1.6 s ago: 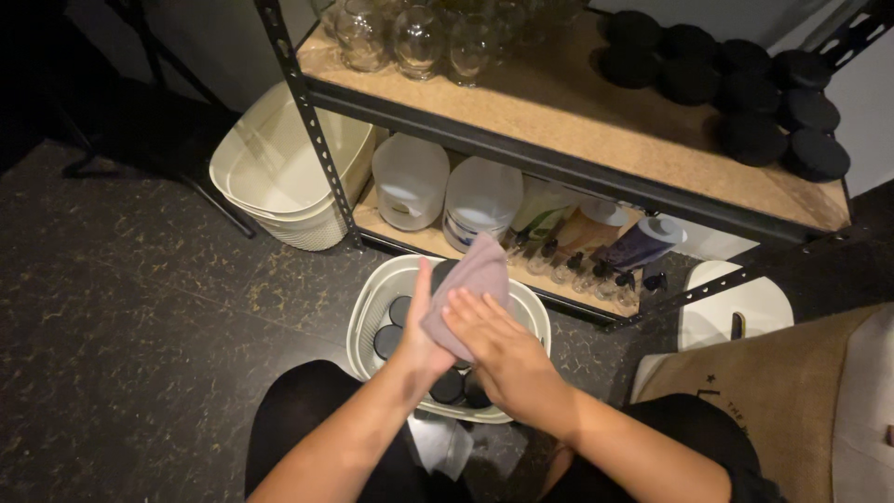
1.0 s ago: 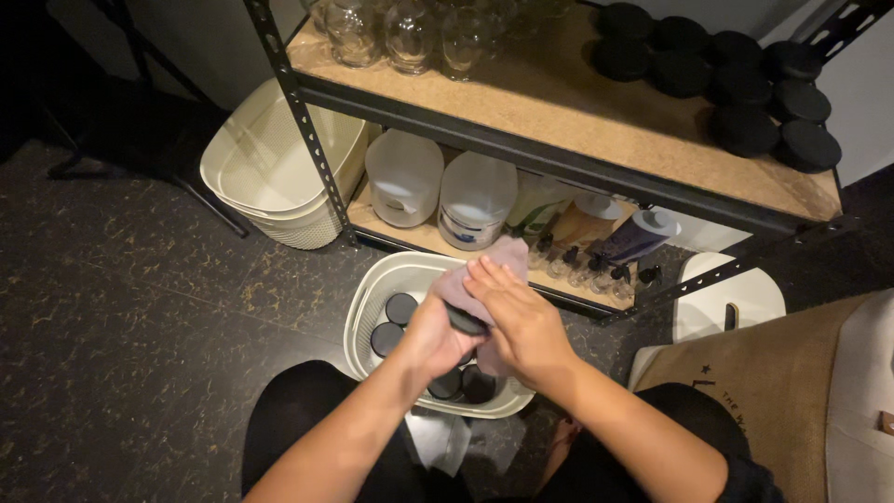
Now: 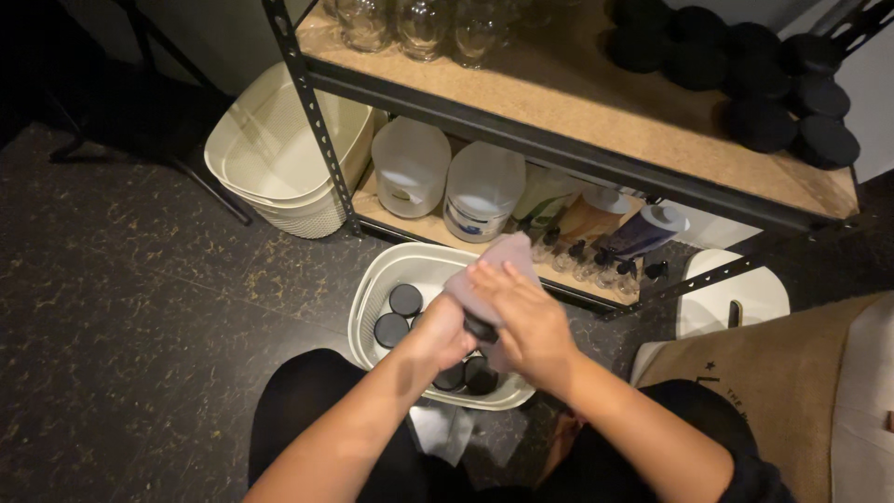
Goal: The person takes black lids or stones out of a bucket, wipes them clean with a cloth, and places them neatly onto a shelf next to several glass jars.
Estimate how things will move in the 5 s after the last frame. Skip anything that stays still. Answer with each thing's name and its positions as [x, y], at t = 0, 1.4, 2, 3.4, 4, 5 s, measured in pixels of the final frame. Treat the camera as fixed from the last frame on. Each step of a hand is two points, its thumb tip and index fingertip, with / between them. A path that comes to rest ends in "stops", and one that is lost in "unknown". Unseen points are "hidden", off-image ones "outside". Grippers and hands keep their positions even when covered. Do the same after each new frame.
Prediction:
pink cloth: [499, 272] [503, 315] [502, 310] [522, 300] [517, 285] [523, 260]
round black stone: [478, 320] [469, 299] [460, 289] [496, 288] [479, 289] [480, 291]
left hand: [446, 254]/[475, 265] [456, 262]/[486, 277] [446, 255]/[475, 271] [499, 296]/[507, 268] [492, 290]/[485, 281] [483, 293]/[481, 289]
right hand: [496, 323]/[470, 295] [519, 322]/[491, 303] [515, 326]/[488, 310] [532, 288]/[521, 259] [525, 307]/[509, 261] [519, 314]/[508, 272]

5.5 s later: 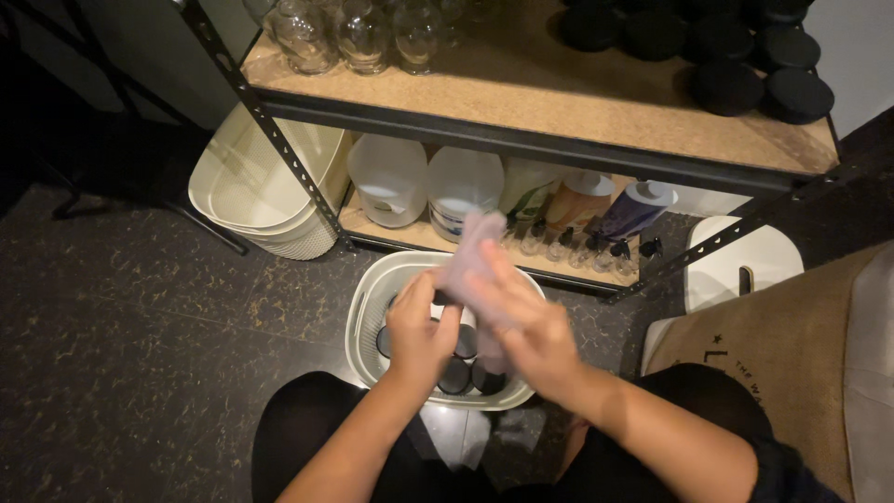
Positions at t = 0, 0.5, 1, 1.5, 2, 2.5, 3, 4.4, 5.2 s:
pink cloth: [479, 270] [504, 323] [583, 312] [689, 209] [715, 205] [714, 190] [725, 196] [517, 345] [516, 350]
round black stone: [448, 295] [470, 284] [529, 268] [667, 170] [685, 113] [681, 90] [672, 70] hidden hidden
left hand: [465, 289]/[452, 288] [464, 283]/[446, 263] [510, 256]/[504, 237] [638, 162]/[621, 125] [645, 169]/[650, 81] [650, 139]/[632, 96] [633, 104]/[621, 62] [444, 326]/[441, 326] [452, 360]/[451, 367]
right hand: [487, 312]/[467, 277] [507, 276]/[496, 256] [534, 315]/[546, 227] [628, 216]/[683, 137] [647, 155]/[688, 100] [644, 122]/[689, 109] [659, 106]/[695, 104] [461, 329]/[466, 318] [475, 344]/[481, 331]

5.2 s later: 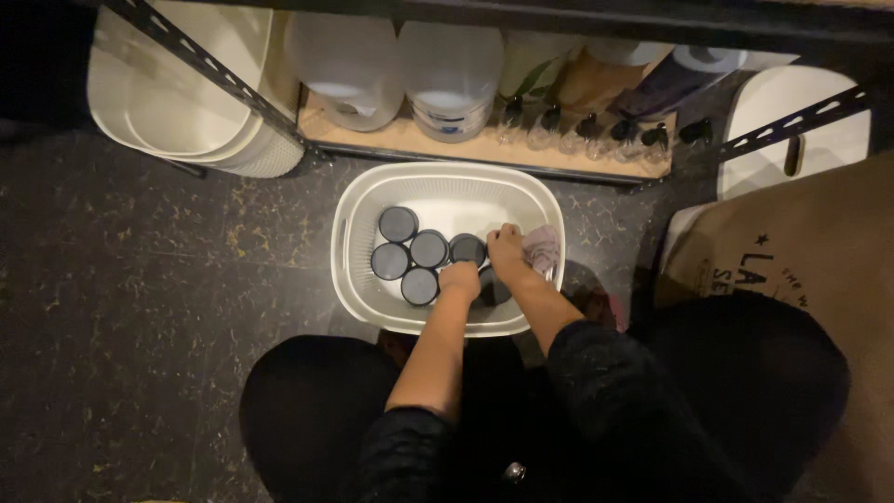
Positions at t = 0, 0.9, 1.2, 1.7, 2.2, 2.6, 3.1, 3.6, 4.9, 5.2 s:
pink cloth: [539, 250] [533, 249] [502, 235] [534, 230] [511, 225] [476, 225] [469, 288] [513, 264] [520, 252] [500, 278]
round black stone: hidden [480, 249] [461, 194] [454, 189] [470, 218] [490, 251] [420, 222] hidden [481, 250] [462, 215]
left hand: [470, 275]/[470, 282] [468, 244]/[467, 254] [435, 174]/[467, 176] [413, 166]/[463, 164] [390, 163]/[471, 157] [441, 201]/[512, 200] [354, 180]/[433, 160] [417, 203]/[478, 185] [424, 202]/[485, 192] [419, 204]/[480, 186]
right hand: [492, 248]/[499, 233] [488, 242]/[492, 230] [460, 199]/[474, 177] [498, 218]/[505, 142] [455, 319]/[410, 304] [531, 282]/[482, 242] [531, 366]/[460, 319] [513, 372]/[453, 325] [527, 318]/[480, 284] [503, 374]/[453, 330]

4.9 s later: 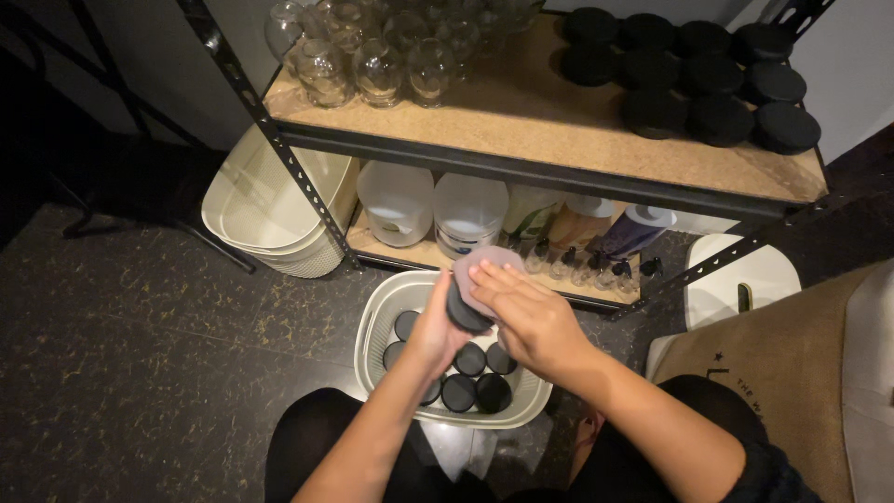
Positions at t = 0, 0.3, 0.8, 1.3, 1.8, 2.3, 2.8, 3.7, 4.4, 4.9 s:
pink cloth: [490, 274] [479, 288] [483, 274] [468, 297] [519, 279] [459, 263] [451, 297] [455, 296] [484, 286] [452, 297]
round black stone: [471, 305] [460, 278] [473, 300] [449, 277] [443, 273] [436, 278] [430, 283] [441, 292] [462, 322] [431, 291]
left hand: [437, 266]/[476, 269] [434, 265]/[472, 265] [445, 269]/[481, 268] [419, 264]/[460, 261] [445, 256]/[445, 260] [404, 261]/[441, 253] [385, 277]/[419, 265] [419, 281]/[447, 276] [432, 285]/[474, 282] [397, 281]/[425, 271]
right hand: [493, 312]/[467, 293] [477, 346]/[449, 324] [488, 308]/[472, 289] [477, 352]/[454, 334] [529, 249]/[514, 237] [444, 293]/[438, 278] [473, 339]/[444, 311] [473, 345]/[449, 330] [482, 327]/[446, 302] [472, 342]/[444, 318]

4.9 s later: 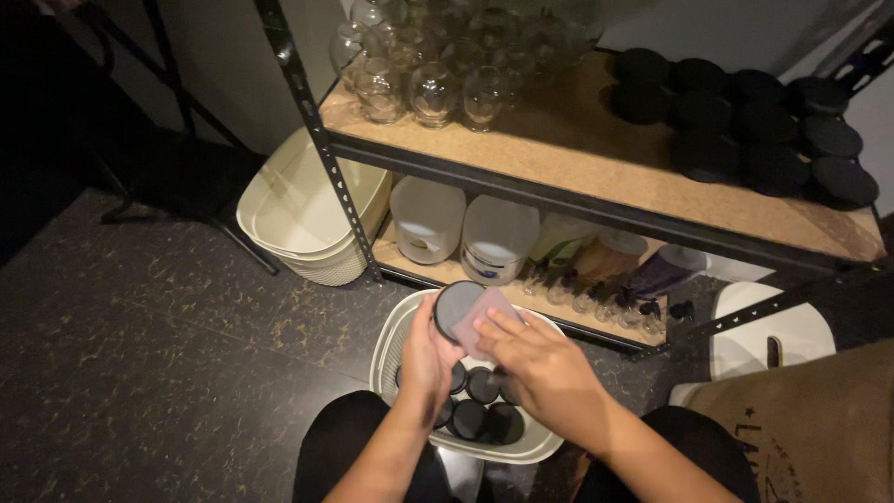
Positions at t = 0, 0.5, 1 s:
round black stone: [462, 312] [491, 342] [461, 315]
left hand: [430, 298]/[458, 290] [460, 307]/[497, 301] [431, 300]/[462, 293]
right hand: [503, 368]/[478, 341] [511, 347]/[484, 320] [503, 367]/[479, 350]

